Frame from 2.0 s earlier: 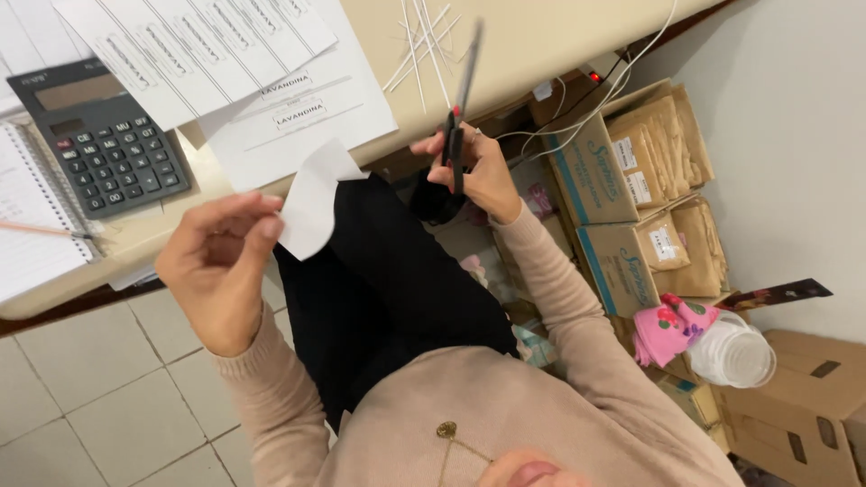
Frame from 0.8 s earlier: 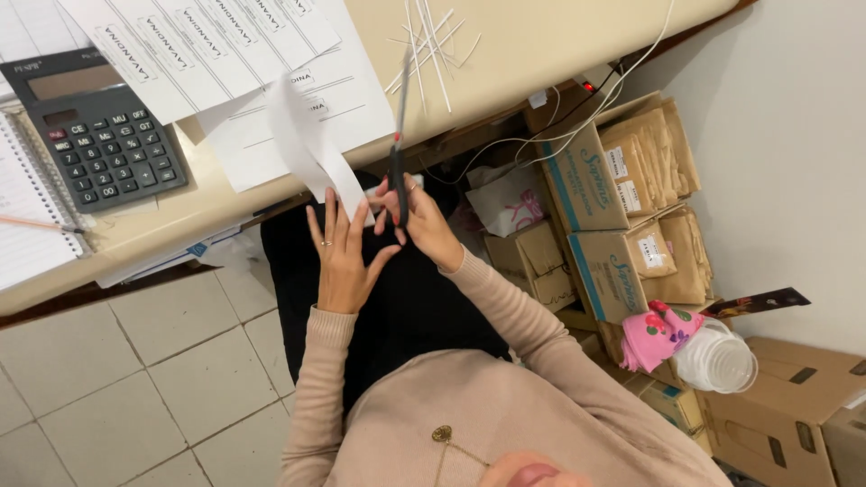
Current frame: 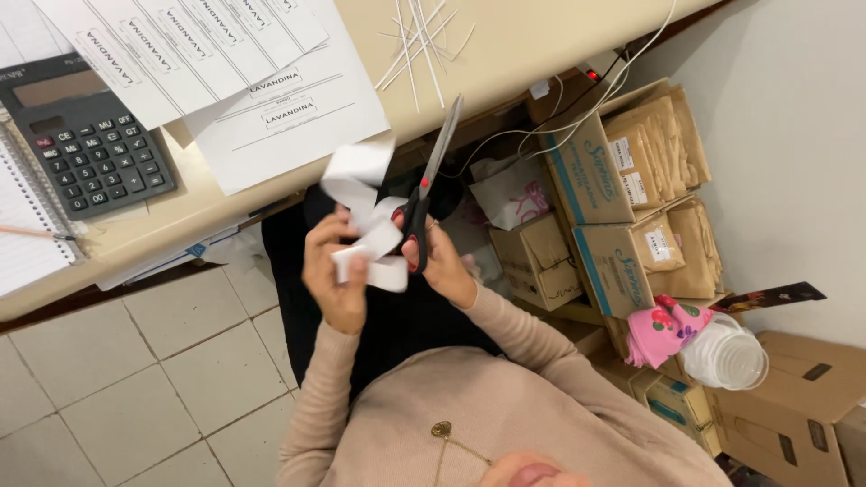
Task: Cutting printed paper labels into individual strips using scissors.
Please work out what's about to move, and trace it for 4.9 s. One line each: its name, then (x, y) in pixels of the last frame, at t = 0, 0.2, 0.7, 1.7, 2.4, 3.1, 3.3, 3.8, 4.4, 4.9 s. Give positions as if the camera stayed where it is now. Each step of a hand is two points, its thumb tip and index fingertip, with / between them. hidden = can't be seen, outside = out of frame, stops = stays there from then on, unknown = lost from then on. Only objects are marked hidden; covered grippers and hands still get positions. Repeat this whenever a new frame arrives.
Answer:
black and red scissors: (424, 192) (430, 201) (547, 177) (551, 193) (486, 197) (475, 198) (476, 198) (463, 199) (427, 151) (466, 174)
long white paper offcut: (365, 219) (391, 237) (375, 84) outside stops
printed Lavandina label sheet: (187, 43) (187, 43) (187, 43) (117, 63) (139, 76) outside (9, 147) (59, 187) stops
printed Lavandina label sheet: (287, 100) (287, 100) (287, 100) (287, 100) (287, 100) (287, 100) (287, 100) (245, 110) (314, 201) (391, 192)
left hand: (362, 253)/(360, 254) (415, 268)/(399, 246) (357, 98)/(370, 71) (240, 69)/(237, 44) (151, 99)/(157, 90) (59, 170)/(61, 157) (116, 168)/(99, 158) (255, 192)/(261, 172) (365, 309)/(325, 272) (343, 241)/(330, 237)
right hand: (409, 249)/(400, 226) (422, 248)/(410, 235) (512, 213)/(494, 200) (527, 215)/(514, 211) (469, 230)/(458, 222) (460, 234)/(451, 229) (462, 232)/(452, 227) (453, 231)/(449, 226) (408, 193)/(416, 185) (458, 209)/(469, 201)

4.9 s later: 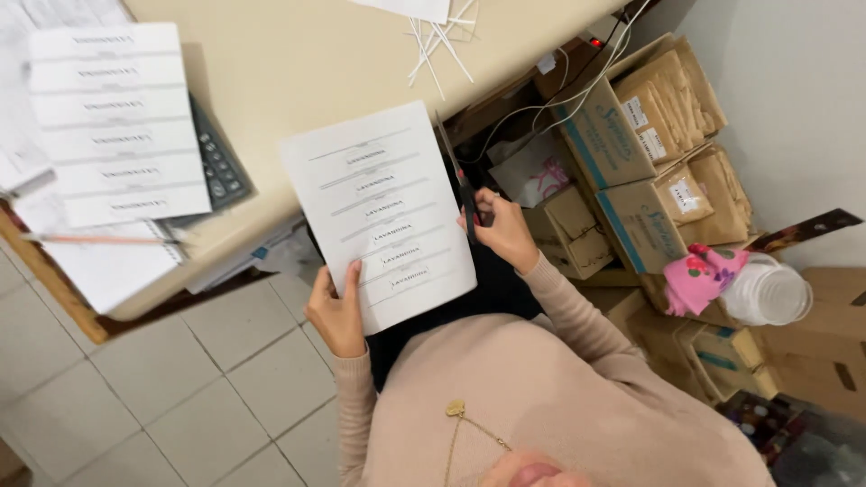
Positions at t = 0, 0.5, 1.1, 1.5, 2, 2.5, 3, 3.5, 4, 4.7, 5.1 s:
black and red scissors: (463, 184) (466, 173) (486, 169) (464, 213) (446, 207) (450, 205) (457, 201) (462, 211) (474, 215) (472, 197) (482, 208)
printed Lavandina label sheet: (380, 216) (364, 202) (220, 74) (247, 57) (289, 135) (288, 143) (310, 142) (328, 140) (344, 139) (364, 135) (376, 134)
left hand: (354, 263)/(342, 261) (316, 260)/(311, 268) (203, 171)/(205, 161) (222, 136)/(229, 129) (233, 187)/(250, 206) (232, 200)/(244, 202) (255, 195)/(265, 207) (268, 195)/(275, 203) (286, 195)/(290, 208) (304, 196)/(305, 208) (314, 198)/(312, 209)
right hand: (459, 219)/(470, 210) (467, 205)/(469, 198) (476, 207)/(474, 192) (474, 253)/(457, 229) (460, 249)/(444, 231) (456, 242)/(459, 239) (454, 236)/(454, 231) (451, 235)/(450, 231) (452, 227)/(449, 220) (454, 216)/(449, 210) (456, 209)/(452, 204)

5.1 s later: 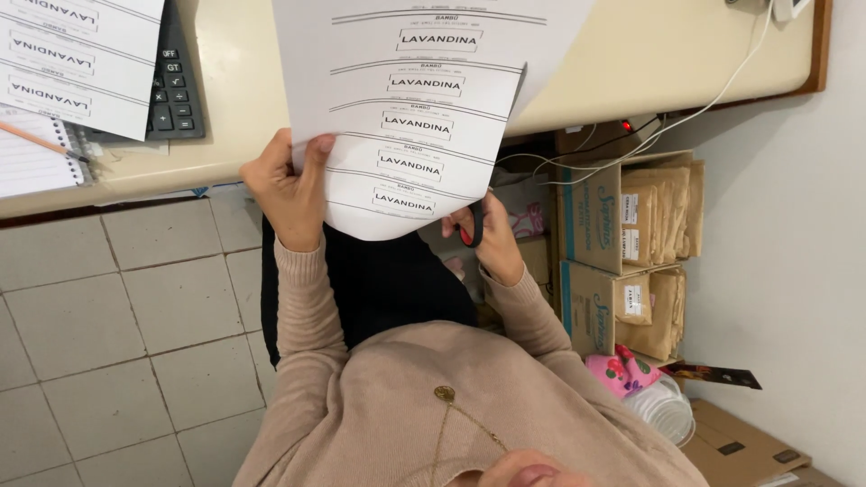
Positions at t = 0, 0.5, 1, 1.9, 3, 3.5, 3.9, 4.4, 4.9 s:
black and red scissors: (478, 214) (481, 218) (502, 173) (499, 178) (625, 125) (470, 211) (437, 213) (446, 202) (447, 200)
printed Lavandina label sheet: (419, 97) (426, 97) (433, 111) (381, 98) (370, 117) (258, 130) (255, 151) stops
left hand: (328, 130)/(317, 140) (334, 136)/(324, 143) (339, 141)/(327, 146) (294, 143)/(282, 158) (370, 202)/(372, 142) (343, 135)/(334, 107) (348, 145)/(355, 122) (352, 151)/(345, 121) (347, 149)/(341, 121)
right hand: (454, 204)/(451, 197) (461, 201)/(456, 187) (461, 188)/(468, 155) (472, 219)/(472, 194) (536, 147)/(558, 114) (448, 251)/(452, 225) (432, 259)/(421, 243) (442, 248)/(435, 240) (441, 244)/(438, 238)

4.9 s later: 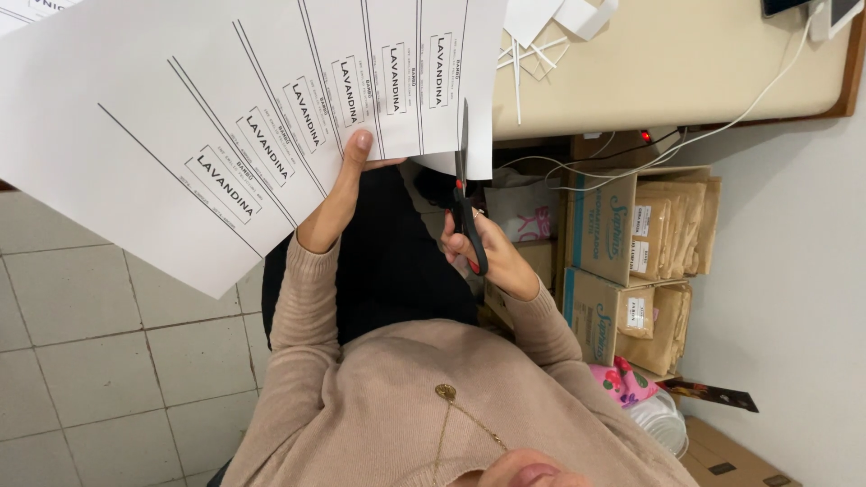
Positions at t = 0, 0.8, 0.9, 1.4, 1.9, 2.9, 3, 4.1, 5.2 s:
black and red scissors: (460, 193) (461, 190) (469, 188) (471, 191) (471, 192) (468, 193) (468, 193) (479, 198) (491, 209)
printed Lavandina label sheet: (268, 124) (301, 141) (305, 138) (287, 129) (282, 128) (281, 137) (280, 138) (302, 134) (322, 140)
left hand: (366, 130)/(360, 102) (387, 144)/(421, 134) (390, 143)/(422, 140) (383, 137)/(392, 118) (379, 137)/(382, 111) (379, 141)/(374, 118) (379, 141)/(375, 118) (394, 157)/(407, 145) (407, 172)/(404, 155)
right hand: (450, 238)/(446, 231) (468, 240)/(424, 223) (474, 237)/(431, 220) (469, 240)/(444, 224) (462, 239)/(452, 228) (456, 242)/(454, 232) (453, 240)/(453, 233) (453, 225)/(458, 227) (460, 214)/(463, 221)

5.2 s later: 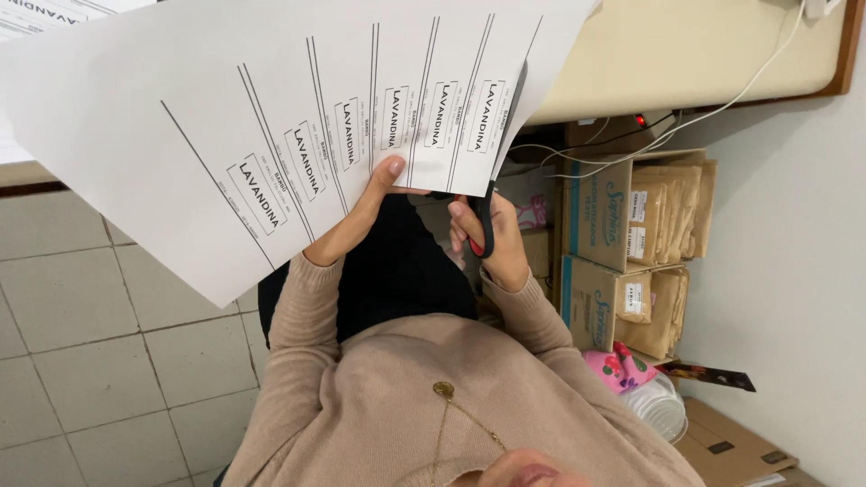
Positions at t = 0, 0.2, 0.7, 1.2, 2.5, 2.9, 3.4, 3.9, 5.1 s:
black and red scissors: (484, 200) (486, 200) (495, 196) (497, 163) (449, 193) (451, 194) (453, 190) (460, 193) (479, 191)
printed Lavandina label sheet: (309, 133) (305, 130) (325, 131) (316, 110) (327, 82) (319, 84) (333, 84) (350, 83) (396, 87)
left hand: (398, 163)/(394, 147) (396, 161)/(390, 144) (411, 167)/(416, 155) (383, 159)/(369, 124) (277, 91)/(267, 88) (262, 95)/(257, 92) (289, 98)/(283, 94) (306, 104)/(294, 100) (353, 122)/(346, 110)
right hand: (454, 205)/(457, 212) (454, 204)/(457, 211) (463, 200)/(462, 195) (461, 199)/(463, 203) (449, 244)/(445, 232) (446, 238)/(454, 235) (442, 232)/(450, 226) (444, 229)/(450, 222) (452, 208)/(451, 202)

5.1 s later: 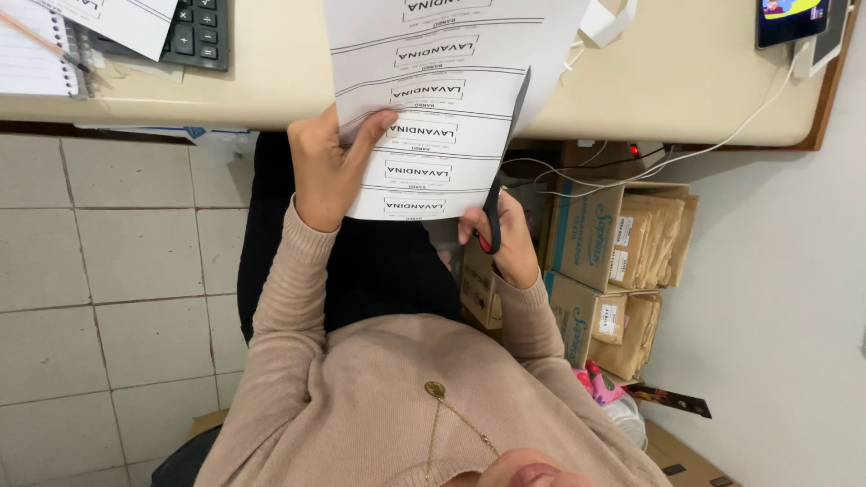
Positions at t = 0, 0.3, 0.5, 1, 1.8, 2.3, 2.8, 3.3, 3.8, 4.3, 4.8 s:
black and red scissors: (494, 196) (496, 188) (499, 193) (503, 201) (495, 171) (578, 164) (666, 146) (546, 151) (434, 215) (447, 190) (451, 186)
printed Lavandina label sheet: (436, 84) (441, 88) (449, 91) (463, 89) (430, 77) (443, 187) (458, 153) (335, 97) (275, 118) (310, 110) (307, 107)
left hand: (389, 112)/(383, 99) (392, 117)/(384, 104) (399, 122)/(391, 109) (408, 135)/(400, 117) (386, 117)/(374, 106) (396, 190)/(396, 172) (407, 190)/(438, 140) (407, 122)/(410, 113) (374, 111)/(392, 95) (401, 117)/(415, 102) (405, 119)/(419, 104)
right hand: (467, 210)/(464, 204) (467, 207)/(462, 203) (470, 200)/(465, 192) (476, 190)/(468, 189) (468, 208)/(471, 199) (531, 181)/(561, 159) (590, 160)/(606, 136) (507, 154)/(524, 146) (430, 255)/(417, 249) (436, 228)/(431, 225) (437, 224)/(436, 224)

